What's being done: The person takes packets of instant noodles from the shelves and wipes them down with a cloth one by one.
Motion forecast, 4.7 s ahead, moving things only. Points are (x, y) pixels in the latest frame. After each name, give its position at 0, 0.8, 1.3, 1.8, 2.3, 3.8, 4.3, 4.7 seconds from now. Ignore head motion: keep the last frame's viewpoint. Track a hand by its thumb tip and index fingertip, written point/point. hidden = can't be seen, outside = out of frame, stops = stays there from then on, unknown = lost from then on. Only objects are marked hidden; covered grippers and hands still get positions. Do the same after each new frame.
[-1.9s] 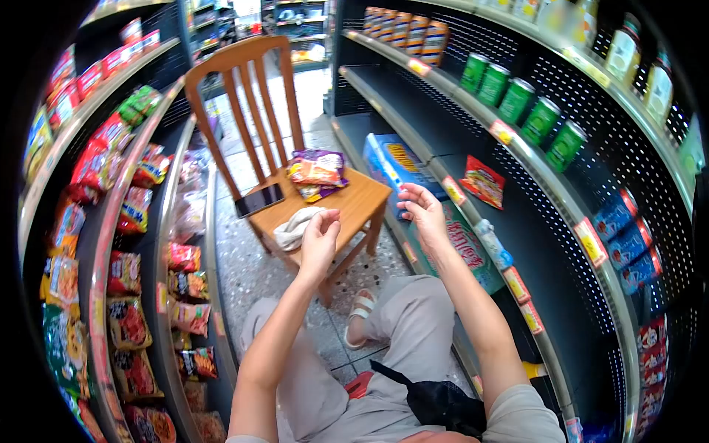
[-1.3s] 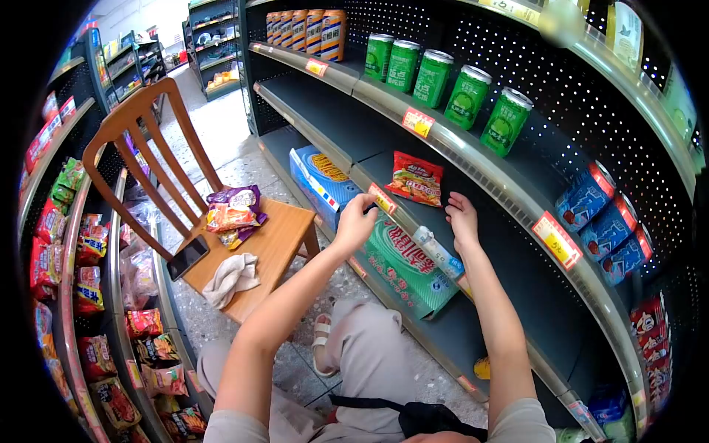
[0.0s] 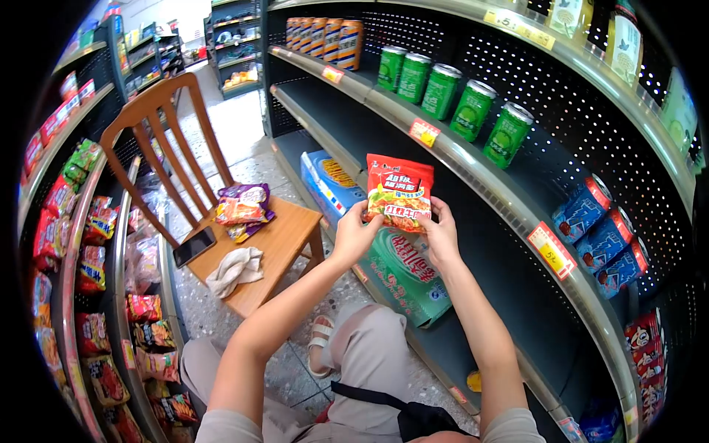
red instant noodle packet: (399, 193) (190, 269) (134, 314) (113, 330) (99, 331) stops
left hand: (382, 217)/(372, 204) (197, 314)/(174, 290) (151, 350)/(131, 338) (129, 356)/(115, 351) (110, 351)/(98, 351) (139, 364)/(126, 359) (188, 351)/(175, 339) (169, 390)/(162, 381)
right hand: (417, 215)/(428, 199) (216, 286)/(216, 253) (156, 321)/(149, 295) (131, 330)/(121, 310) (105, 322)/(93, 309) (180, 320)/(173, 303) (240, 311)/(236, 291) (237, 282)/(221, 262)

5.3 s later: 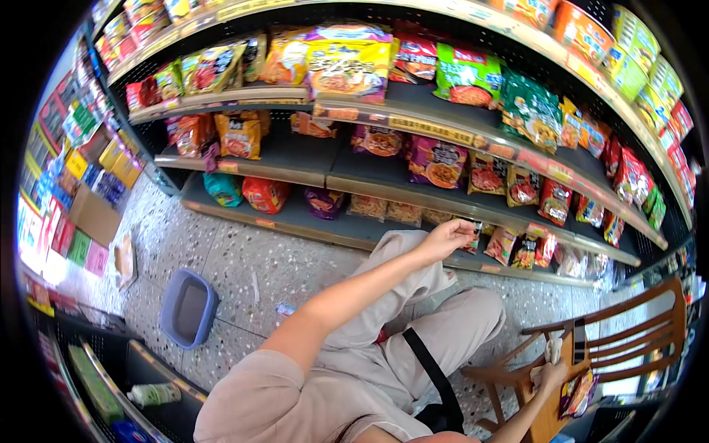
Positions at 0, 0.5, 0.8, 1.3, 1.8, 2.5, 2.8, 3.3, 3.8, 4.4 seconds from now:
white cloth: (551, 357) (522, 264) (461, 227) (367, 164) (346, 148) (332, 142) (349, 175) (398, 210) (315, 233) (386, 205)
purple instant noodle packet: (314, 125) (314, 125) (314, 125) (314, 125) (309, 129) (301, 135) (309, 168) (347, 212) (364, 220) (352, 230)
left hand: (469, 237)/(474, 228) (412, 215)/(416, 206) (358, 195)/(363, 186) (306, 153)/(306, 145) (298, 118)/(294, 112) (290, 129)/(290, 126) (297, 174)/(300, 171) (340, 224)/(340, 211) (335, 236)/(338, 224) (344, 241)/(341, 227)
right hand: (552, 366)/(556, 360) (524, 280)/(532, 260) (463, 239)/(467, 216) (364, 166)/(366, 153) (344, 127)/(347, 127) (334, 136)/(337, 139) (351, 175)/(350, 172) (399, 217)/(396, 204) (332, 246)/(319, 234) (398, 227)/(389, 203)

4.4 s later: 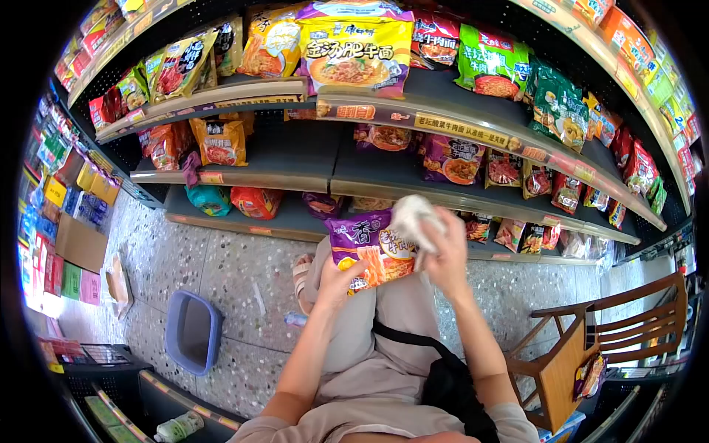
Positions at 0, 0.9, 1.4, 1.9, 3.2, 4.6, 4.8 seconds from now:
white cloth: (414, 221) (133, 198) (136, 237) (356, 339) (413, 213) (344, 227) (406, 187)
purple instant noodle packet: (373, 250) (243, 263) (232, 280) (292, 248) (361, 225) (395, 211) (381, 231)
left hand: (367, 264)/(360, 246) (248, 273)/(236, 262) (235, 284)/(227, 273) (287, 267)/(279, 253) (354, 242)/(346, 227) (371, 242)/(362, 220) (376, 245)/(368, 227)
right hand: (430, 247)/(421, 223) (168, 208)/(136, 194) (166, 234)/(139, 233) (380, 356)/(361, 339) (421, 232)/(416, 213) (368, 245)/(354, 230) (423, 212)/(417, 189)

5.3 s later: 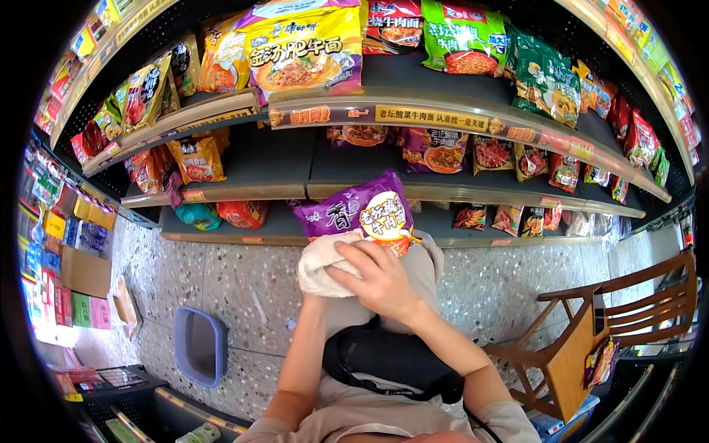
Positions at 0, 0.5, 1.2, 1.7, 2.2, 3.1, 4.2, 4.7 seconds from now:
white cloth: (326, 265) (363, 240) (401, 259) (379, 263) (420, 262) (476, 327) (403, 304) (309, 293)
purple instant noodle packet: (358, 219) (388, 216) (441, 248) (421, 247) (463, 253) (520, 332) (446, 296) (359, 253)
black waist bag: (392, 360) (392, 360) (392, 360) (430, 365) outside outside hidden hidden
left hand: (328, 245)/(338, 234) (350, 240)/(360, 225) (392, 249)/(404, 242) (368, 256)/(384, 244) (412, 254)/(430, 246) (474, 316)/(487, 306) (390, 306)/(401, 292) (342, 296)/(332, 270)
right hand: (352, 282)/(334, 269) (368, 288)/(366, 246) (424, 441)/(425, 435) (409, 352)/(425, 339) (459, 437)/(482, 426) outside unknown

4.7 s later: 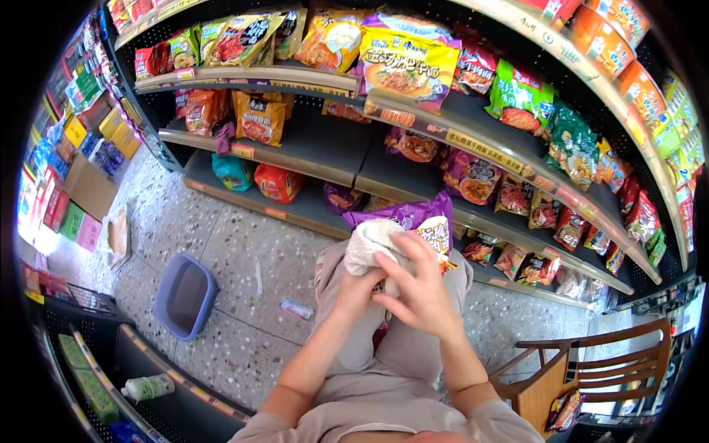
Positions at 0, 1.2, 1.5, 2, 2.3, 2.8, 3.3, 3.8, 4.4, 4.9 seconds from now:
white cloth: (373, 246) (472, 215) (358, 251) (483, 225) (367, 245) (466, 236) (438, 289) (425, 240) (417, 241) (386, 228)
purple instant noodle packet: (410, 233) (380, 239) (390, 230) (379, 229) (393, 234) (396, 237) (408, 242) (404, 222) (391, 246) (396, 250)
left hand: (386, 264)/(381, 242) (368, 251)/(363, 239) (355, 249)/(364, 241) (364, 243)/(358, 229) (362, 251)/(364, 241) (379, 251)/(373, 236) (390, 249)/(384, 232) (413, 253)/(390, 217) (384, 261)/(381, 241) (387, 267)/(385, 249)
right hand: (383, 295)/(382, 259) (472, 235)/(479, 212) (373, 277)/(362, 259) (476, 247)/(485, 224) (380, 274)/(370, 256) (466, 247)/(473, 230) (434, 264)/(438, 245) (404, 264)/(430, 237) (421, 268)/(419, 245) (403, 251)/(391, 232)

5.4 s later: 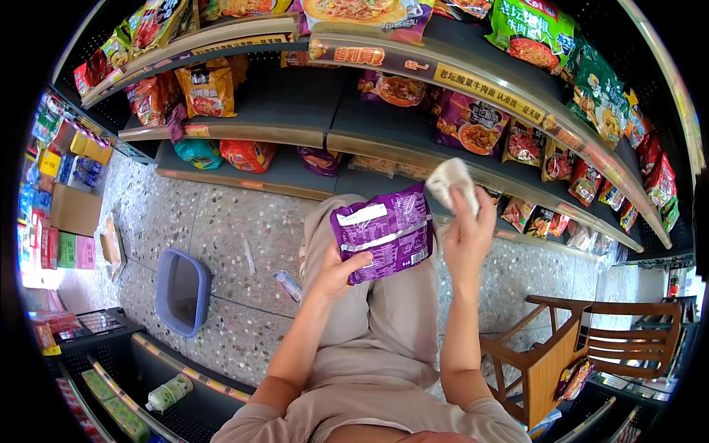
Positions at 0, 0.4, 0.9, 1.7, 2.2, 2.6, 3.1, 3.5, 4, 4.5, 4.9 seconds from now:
white cloth: (452, 185) (347, 251) (439, 193) (348, 259) (455, 209) (403, 254) (384, 258) (475, 230) (356, 271) (456, 214) (466, 274)
purple instant noodle packet: (383, 234) (385, 229) (379, 236) (378, 226) (375, 231) (373, 222) (372, 221) (367, 224) (381, 224) (382, 235) (390, 226)
left hand: (371, 254)/(370, 232) (358, 252)/(361, 230) (364, 260)/(359, 230) (341, 248)/(356, 233) (334, 234)/(352, 223) (334, 227)/(352, 217) (333, 227)/(352, 216) (326, 230)/(342, 217) (339, 233)/(361, 233) (340, 236)/(360, 226) (354, 240)/(362, 218)
right hand: (464, 218)/(456, 190) (373, 277)/(351, 261) (446, 223)/(442, 198) (369, 287)/(351, 267) (463, 239)/(460, 213) (414, 282)/(407, 260) (396, 282)/(385, 265) (479, 255)/(479, 231) (376, 294)/(362, 281) (465, 243)/(463, 217) (479, 274)/(476, 263)

